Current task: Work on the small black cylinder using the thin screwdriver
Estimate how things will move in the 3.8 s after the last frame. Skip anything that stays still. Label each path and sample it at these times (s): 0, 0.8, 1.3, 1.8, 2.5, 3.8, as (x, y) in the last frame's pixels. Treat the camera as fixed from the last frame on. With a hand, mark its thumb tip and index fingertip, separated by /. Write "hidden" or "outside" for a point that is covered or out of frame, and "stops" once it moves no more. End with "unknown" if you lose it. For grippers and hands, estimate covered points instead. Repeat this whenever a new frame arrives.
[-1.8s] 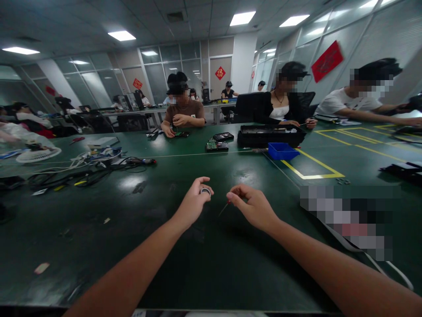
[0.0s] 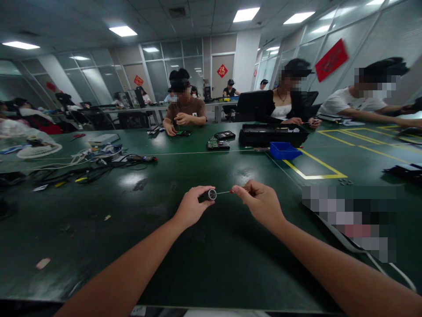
small black cylinder: (208, 195) (207, 195) (209, 195) (207, 194) (208, 193) (201, 187)
left hand: (212, 202)/(216, 188) (212, 202)/(216, 188) (213, 199)/(217, 188) (211, 199)/(215, 188) (211, 199)/(214, 187) (206, 191)/(205, 180)
right hand: (233, 187)/(242, 198) (237, 185)/(235, 182) (240, 181)/(237, 184) (236, 188)/(233, 186) (235, 187)/(232, 186) (240, 184)/(237, 185)

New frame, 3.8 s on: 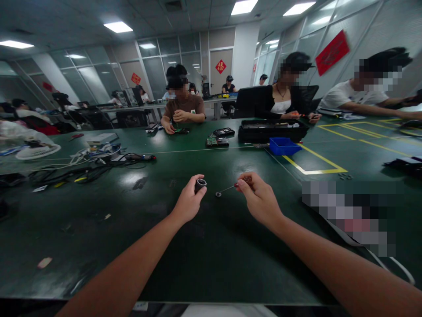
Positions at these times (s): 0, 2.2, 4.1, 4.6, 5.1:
small black cylinder: (200, 184) hidden hidden hidden (35, 219)

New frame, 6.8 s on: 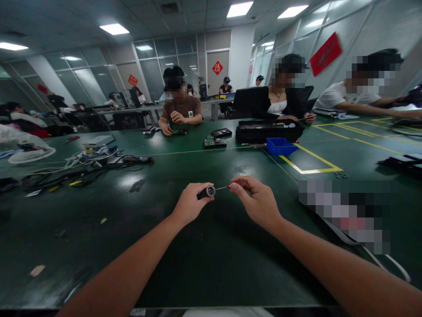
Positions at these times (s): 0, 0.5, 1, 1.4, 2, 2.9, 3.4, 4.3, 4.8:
right hand: (232, 185)/(230, 182) (233, 189)/(228, 188) (234, 186)/(226, 186) (241, 174)/(236, 180) (237, 180)/(233, 182) (232, 183)/(230, 185) (233, 184)/(230, 190) (242, 173)/(238, 177) (235, 181)/(232, 183)

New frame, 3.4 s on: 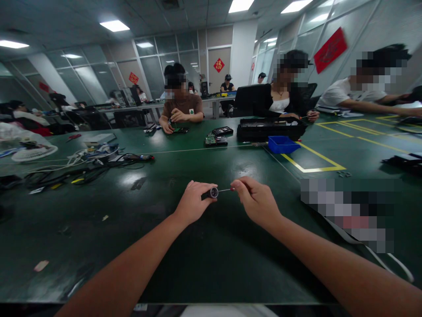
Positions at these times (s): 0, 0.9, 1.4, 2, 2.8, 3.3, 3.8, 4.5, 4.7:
right hand: (234, 182)/(231, 188) (243, 171)/(239, 175) (237, 179)/(233, 181) (235, 183)/(231, 184) (233, 183)/(231, 183) (235, 182)/(231, 187) (236, 180)/(236, 175) (237, 177)/(234, 178) (236, 179)/(233, 178)

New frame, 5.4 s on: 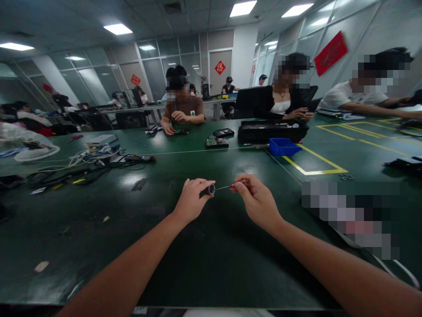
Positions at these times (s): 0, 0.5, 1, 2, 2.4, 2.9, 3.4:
small black cylinder: (208, 190) (208, 190) (209, 192) (208, 190) (206, 188) (210, 205) (210, 210)
thin red-handled screwdriver: (229, 187) (230, 185) (230, 187) (230, 183) (233, 184) (237, 180) (236, 181)
left hand: (211, 194)/(216, 183) (212, 195)/(215, 183) (213, 197)/(216, 185) (213, 195)/(215, 182) (209, 194)/(212, 182) (218, 214)/(224, 201) (218, 217)/(217, 212)
right hand: (236, 182)/(234, 182) (235, 183)/(235, 182) (233, 186)/(235, 187) (239, 177)/(237, 178) (243, 174)/(239, 179) (247, 172)/(242, 176) (244, 176)/(240, 178)

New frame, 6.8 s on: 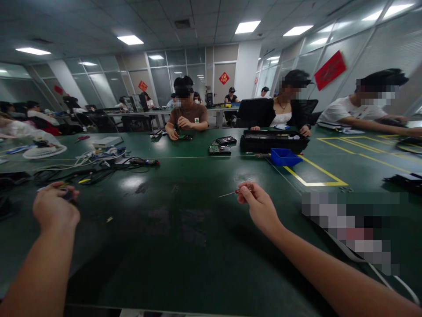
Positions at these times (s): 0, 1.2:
small black cylinder: (67, 194) (209, 196)
left hand: (74, 190)/(66, 183) (212, 202)/(216, 190)

